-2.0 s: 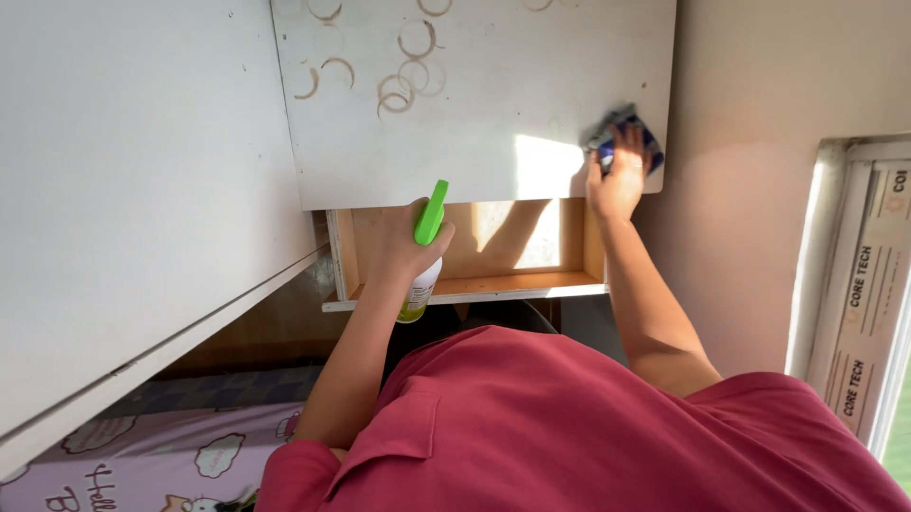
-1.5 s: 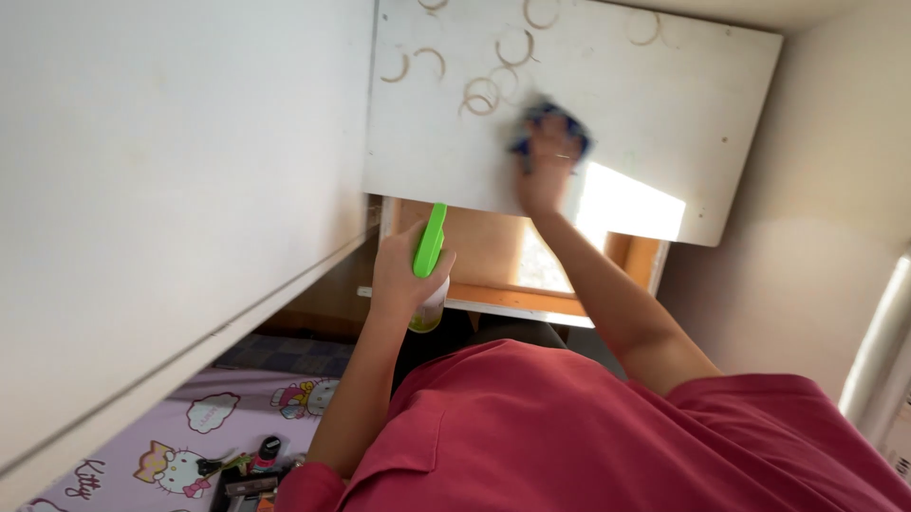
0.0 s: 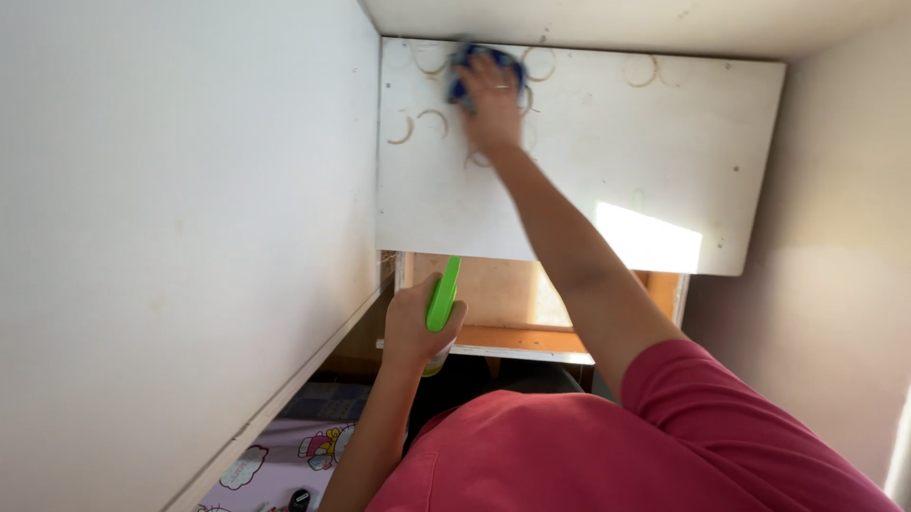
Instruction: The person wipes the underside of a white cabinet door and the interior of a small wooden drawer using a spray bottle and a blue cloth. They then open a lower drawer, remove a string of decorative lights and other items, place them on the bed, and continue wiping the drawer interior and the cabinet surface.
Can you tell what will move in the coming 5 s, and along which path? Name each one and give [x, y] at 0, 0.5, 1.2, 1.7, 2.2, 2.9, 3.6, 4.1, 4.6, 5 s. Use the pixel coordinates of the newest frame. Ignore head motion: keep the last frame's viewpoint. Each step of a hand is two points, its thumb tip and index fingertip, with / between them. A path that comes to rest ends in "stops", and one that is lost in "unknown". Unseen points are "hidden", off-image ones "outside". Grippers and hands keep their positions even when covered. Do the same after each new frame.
white spray bottle with green trigger: [440, 319] [506, 319] [440, 313] [489, 322] [435, 310] [570, 309] [480, 318] [550, 343] [551, 364] [524, 373]
blue and grey striped cloth: [487, 75] [752, 125] [499, 77] [746, 121] [436, 70] [768, 150] [489, 177] [665, 238] [666, 231] [693, 247]
left hand: [458, 303]/[440, 312] [530, 314]/[510, 307] [459, 299]/[448, 304] [509, 312]/[491, 316] [453, 303]/[437, 308] [596, 287]/[569, 298] [496, 300]/[488, 294] [567, 329]/[557, 325] [566, 347]/[560, 341] [542, 348]/[533, 351]
right hand: [463, 105]/[457, 68] [720, 119]/[751, 99] [472, 107]/[468, 72] [720, 113]/[746, 96] [418, 99]/[404, 67] [740, 157]/[758, 132] [475, 204]/[460, 178] [632, 258]/[641, 230] [630, 245]/[643, 219] [659, 265]/[675, 240]

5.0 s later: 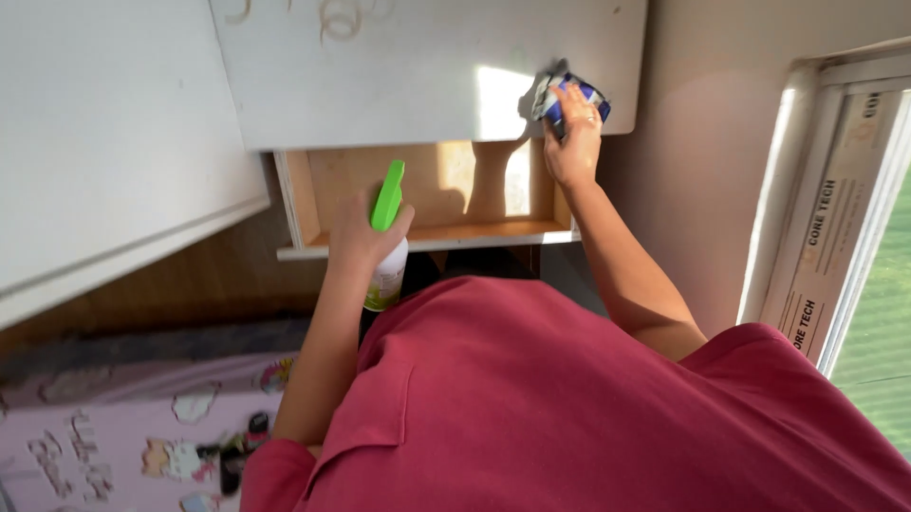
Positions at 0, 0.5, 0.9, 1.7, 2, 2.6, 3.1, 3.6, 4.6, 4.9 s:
white spray bottle with green trigger: [387, 242] [352, 283] [304, 310] [338, 289] [343, 285] [330, 277] [334, 275] [324, 272] [354, 256] [358, 260]
blue and grey striped cloth: [571, 98] [527, 167] [355, 179] [452, 147] [415, 148] [331, 150] [363, 231] [391, 232] [425, 169] [349, 157]
left hand: [403, 214]/[394, 218] [371, 244]/[356, 254] [317, 283]/[307, 290] [335, 252]/[330, 261] [345, 249]/[336, 260] [339, 263]/[332, 262] [340, 264]/[334, 265] [331, 263]/[324, 270] [364, 246]/[352, 258] [367, 260]/[353, 266]
right hand: [542, 125]/[551, 93] [509, 163]/[546, 139] [342, 202]/[325, 187] [447, 147]/[450, 141] [374, 129]/[380, 118] [340, 154]/[333, 142] [365, 231]/[350, 222] [384, 231]/[372, 226] [429, 199]/[409, 172] [333, 148]/[328, 132]

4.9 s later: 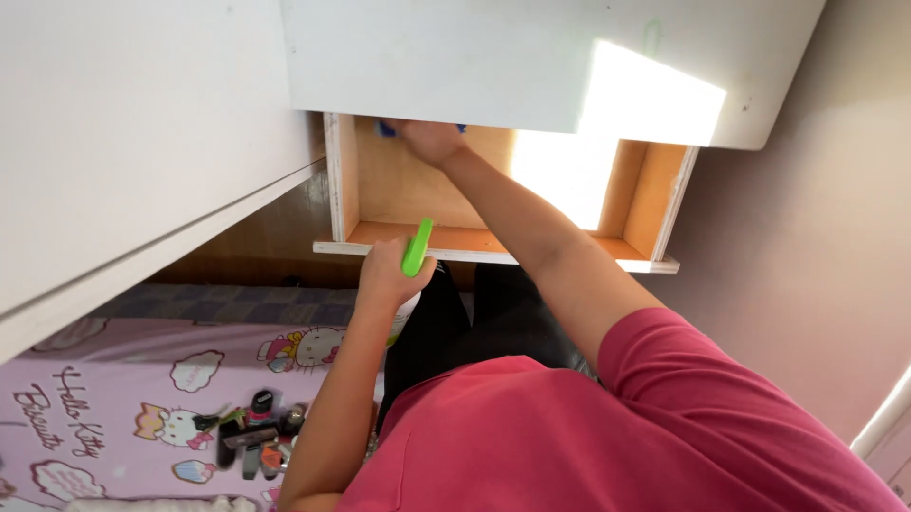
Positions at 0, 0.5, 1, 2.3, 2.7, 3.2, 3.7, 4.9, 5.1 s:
white spray bottle with green trigger: [414, 262] [407, 283] [406, 281] [413, 277] [415, 274] [416, 275] [481, 294] [422, 307] [410, 308]
blue and grey striped cloth: [406, 128] [601, 149] [569, 211] [564, 228] [604, 242] [594, 222] [601, 239] [515, 225] [523, 222]
left hand: [425, 262]/[407, 267] [423, 271]/[404, 277] [420, 276]/[405, 279] [432, 274]/[413, 272] [431, 273]/[415, 274] [426, 272]/[411, 273] [502, 306]/[499, 282] [439, 308]/[431, 300] [427, 305]/[417, 297]
right hand: [389, 115]/[385, 95] [611, 147]/[625, 135] [570, 197]/[572, 177] [553, 226]/[557, 213] [546, 231]/[554, 222] [600, 204]/[584, 195] [618, 222]/[585, 201] [515, 231]/[504, 221] [508, 214]/[503, 196]

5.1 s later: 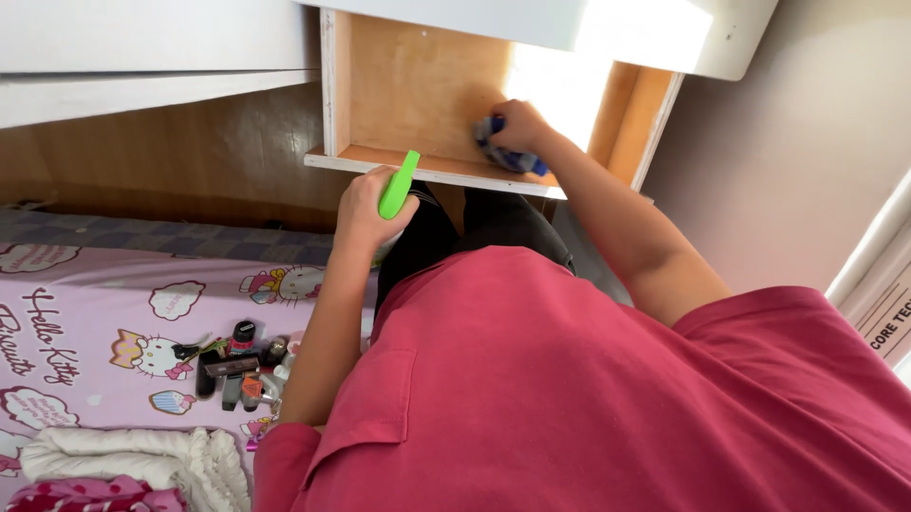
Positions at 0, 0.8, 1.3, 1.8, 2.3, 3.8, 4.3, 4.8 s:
white spray bottle with green trigger: [394, 202] [345, 235] [349, 259] [284, 266] [211, 337] outside outside outside
blue and grey striped cloth: [507, 146] [387, 122] [370, 151] [214, 318] [100, 394] outside outside outside
left hand: [411, 199]/[401, 193] [341, 237]/[339, 230] [346, 254]/[338, 238] [260, 272]/[251, 254] [172, 382]/[160, 366] outside outside outside
right hand: [493, 136]/[489, 120] [399, 107]/[391, 84] [375, 134]/[366, 118] [312, 179]/[288, 160] [193, 243]/[172, 215] outside outside outside

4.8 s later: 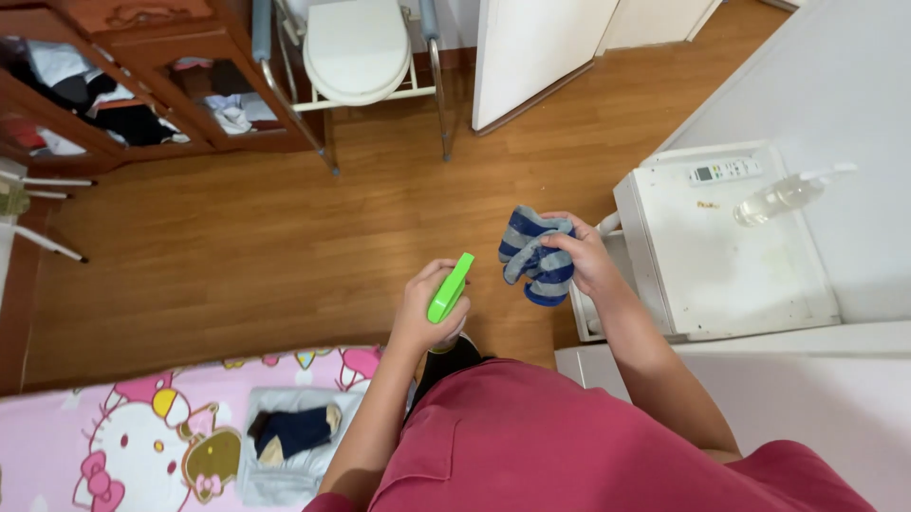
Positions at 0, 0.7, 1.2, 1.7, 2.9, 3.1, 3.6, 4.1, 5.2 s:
white spray bottle with green trigger: [447, 302] [530, 70] [697, 104] [762, 191] [711, 215] stops
blue and grey striped cloth: [537, 255] [593, 147] [711, 266] [727, 259] stops
white remote control: [725, 172] [725, 172] [725, 172] [725, 172] [757, 149] [764, 115] [766, 53] [634, 130] outside
clear spray bottle with white trigger: [783, 196] [783, 196] [783, 196] [783, 196] [827, 170] [866, 128] [867, 49] [600, 205] outside
left hand: [462, 302]/[467, 288] [543, 61]/[552, 55] [721, 91]/[731, 86] [787, 179]/[804, 168] [740, 159]/[734, 149] [746, 125]/[740, 121] [737, 66]/[740, 65] [596, 114]/[618, 132] [298, 488]/[312, 490]
right hand: [540, 242]/[541, 219] [610, 96]/[623, 92] [747, 230]/[755, 242] [783, 209]/[788, 210] [873, 136]/[873, 134] outside outside [622, 183]/[623, 186] outside

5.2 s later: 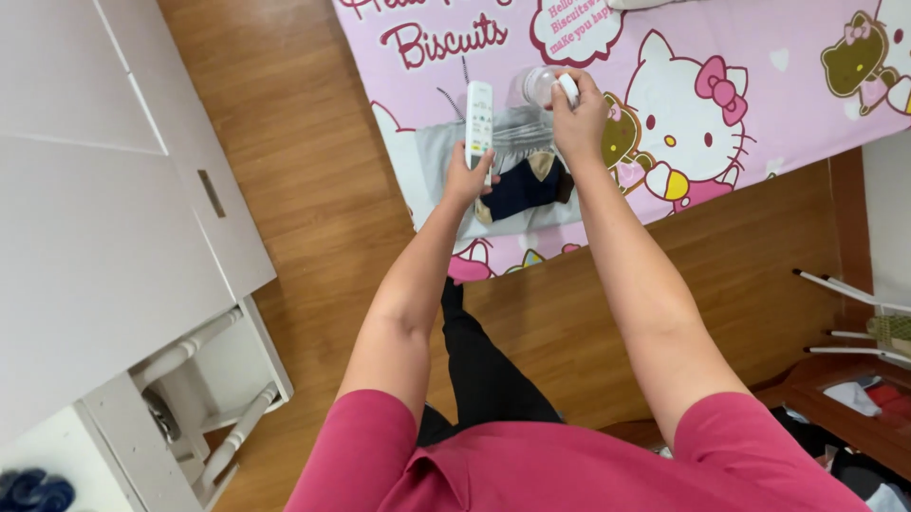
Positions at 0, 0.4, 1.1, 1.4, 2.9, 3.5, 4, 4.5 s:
white remote control: [478, 125] [473, 94] [471, 110] [471, 110] hidden hidden hidden hidden
clear spray bottle with white trigger: [547, 88] [532, 57] [538, 66] [538, 66] hidden hidden hidden hidden
small plywood drawer of the white side table: hidden hidden hidden hidden outside outside [152, 493] [180, 469]
left hand: [490, 150]/[477, 144] [485, 140]/[462, 122] [484, 207]/[474, 183] [499, 239]/[485, 190] outside outside outside outside
right hand: [558, 86]/[555, 77] [548, 37]/[546, 31] [568, 46]/[582, 17] [532, 157]/[554, 124] outside/[103, 467] [55, 475]/[92, 473] [101, 443]/[131, 449] [164, 405]/[187, 409]

